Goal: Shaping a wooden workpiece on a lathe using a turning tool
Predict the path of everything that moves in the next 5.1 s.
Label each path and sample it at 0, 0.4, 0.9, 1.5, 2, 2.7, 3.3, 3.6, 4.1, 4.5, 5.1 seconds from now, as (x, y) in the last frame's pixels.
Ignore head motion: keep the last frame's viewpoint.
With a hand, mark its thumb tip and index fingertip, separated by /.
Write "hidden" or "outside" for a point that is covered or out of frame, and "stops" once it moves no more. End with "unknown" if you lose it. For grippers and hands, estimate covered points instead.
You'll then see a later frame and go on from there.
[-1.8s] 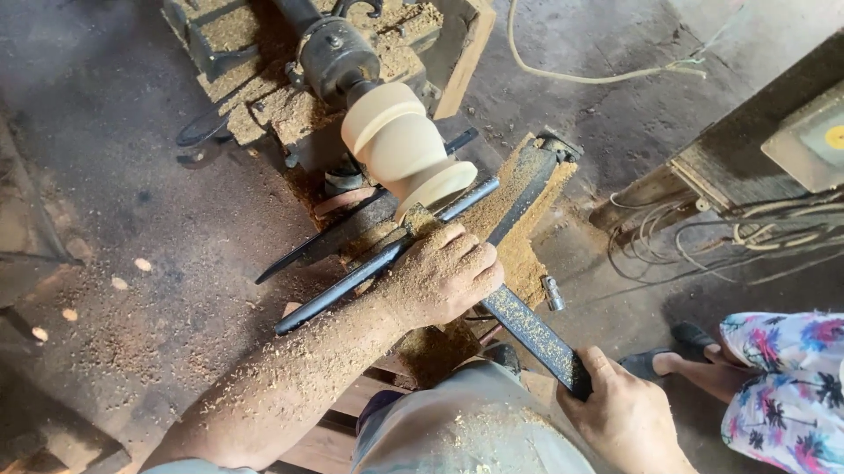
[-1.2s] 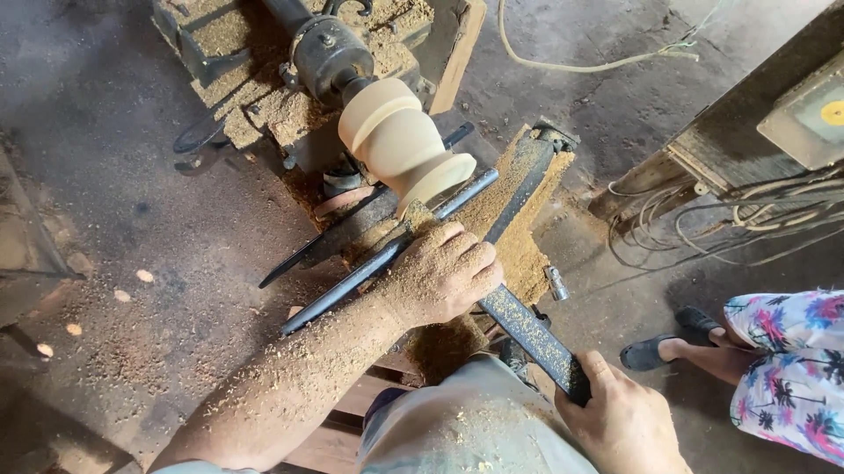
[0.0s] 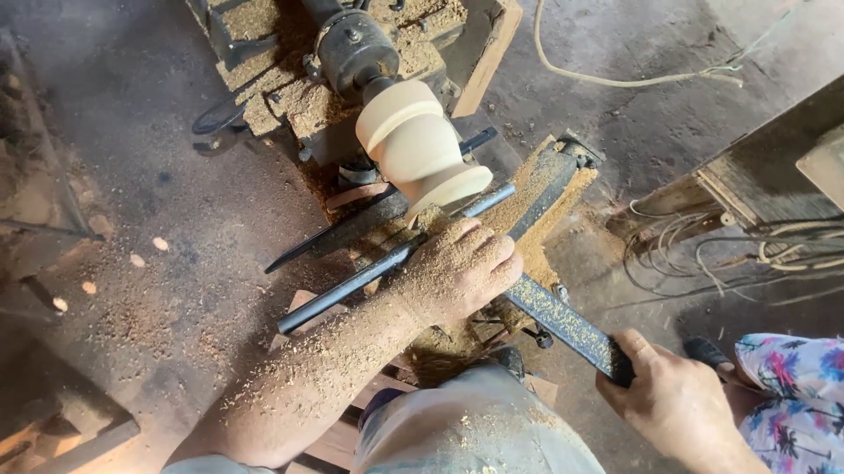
long flat steel turning tool: (524, 292) (537, 270) (551, 236) (547, 212) (546, 202) (545, 191) (545, 189) (545, 192) (545, 204) (546, 220) (538, 240)
left hand: (503, 257)/(513, 257) (511, 250)/(529, 235) (529, 229)/(542, 207) (532, 217)/(549, 193) (541, 203)/(549, 185) (542, 202)/(552, 183) (544, 198)/(549, 184) (544, 200)/(547, 185) (535, 211)/(540, 198) (532, 220)/(538, 213) (519, 235)/(530, 232)
right hand: (604, 382)/(618, 357) (625, 345)/(636, 319) (644, 282)/(643, 255) (641, 232)/(631, 212) (638, 215)/(628, 196) (635, 201)/(623, 180) (634, 197)/(618, 175) (636, 202)/(623, 185) (637, 220)/(627, 205) (636, 247)/(632, 230) (627, 285)/(625, 264)

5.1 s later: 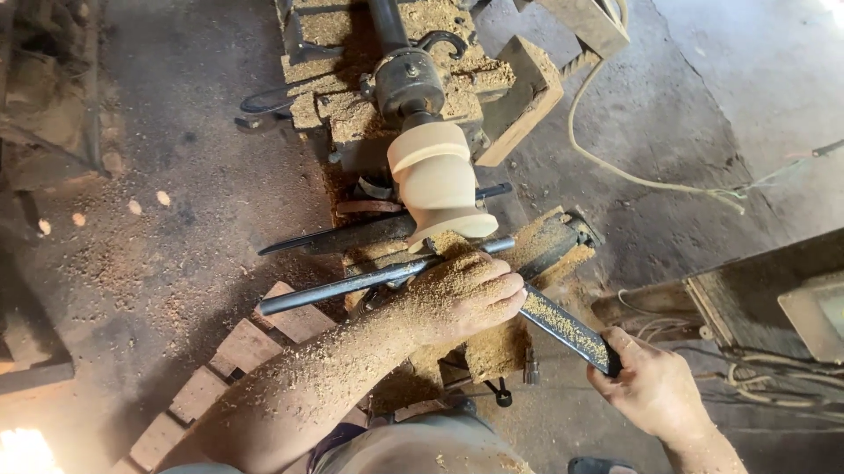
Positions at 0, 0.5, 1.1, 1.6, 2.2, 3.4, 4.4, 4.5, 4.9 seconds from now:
long flat steel turning tool: (526, 302) (513, 321) (491, 343) (474, 357) (466, 366) (492, 351) (465, 368) stops
left hand: (512, 291)/(522, 291) (488, 314)/(508, 311) (462, 333)/(482, 332) (448, 339)/(464, 344) (440, 349)/(461, 351) (474, 322)/(488, 329) (452, 325)/(464, 335) (448, 325)/(464, 335) (446, 329)/(456, 339)
right hand: (597, 368)/(600, 347) (576, 404)/(583, 378) (541, 444)/(551, 418) (509, 466)/(526, 452) outside/(510, 470) (525, 452)/(550, 439) outside outside outside

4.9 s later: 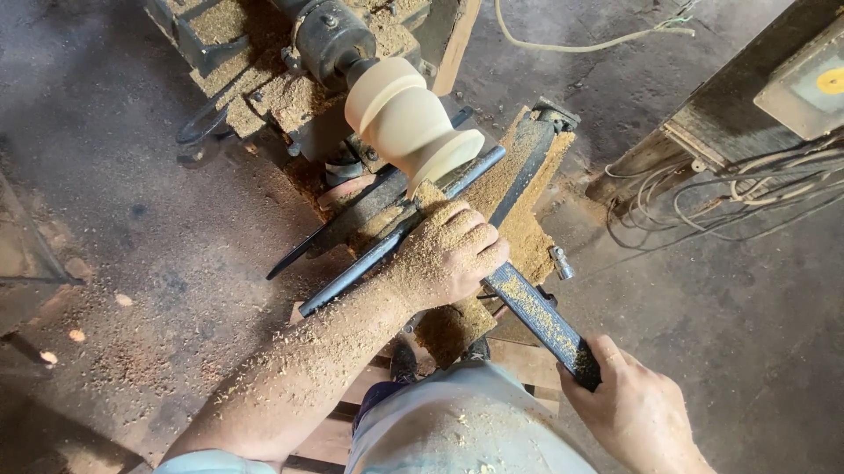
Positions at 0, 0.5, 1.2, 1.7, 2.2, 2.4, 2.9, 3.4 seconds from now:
long flat steel turning tool: (508, 283) (507, 286) (505, 291) (504, 294) (504, 288) (506, 285) (511, 273) (454, 395)
left hand: (480, 246)/(494, 250) (474, 249)/(493, 254) (474, 253)/(496, 256) (473, 259)/(498, 257) (476, 254)/(497, 253) (476, 249)/(496, 250) (486, 244)/(496, 245) (421, 397)/(433, 397)
right hand: (564, 375)/(584, 364) (561, 378)/(583, 368) (559, 387)/(583, 381) (558, 391)/(579, 379) (560, 382)/(580, 368) (564, 378)/(580, 363) (563, 362)/(585, 353) (534, 433)/(541, 409)

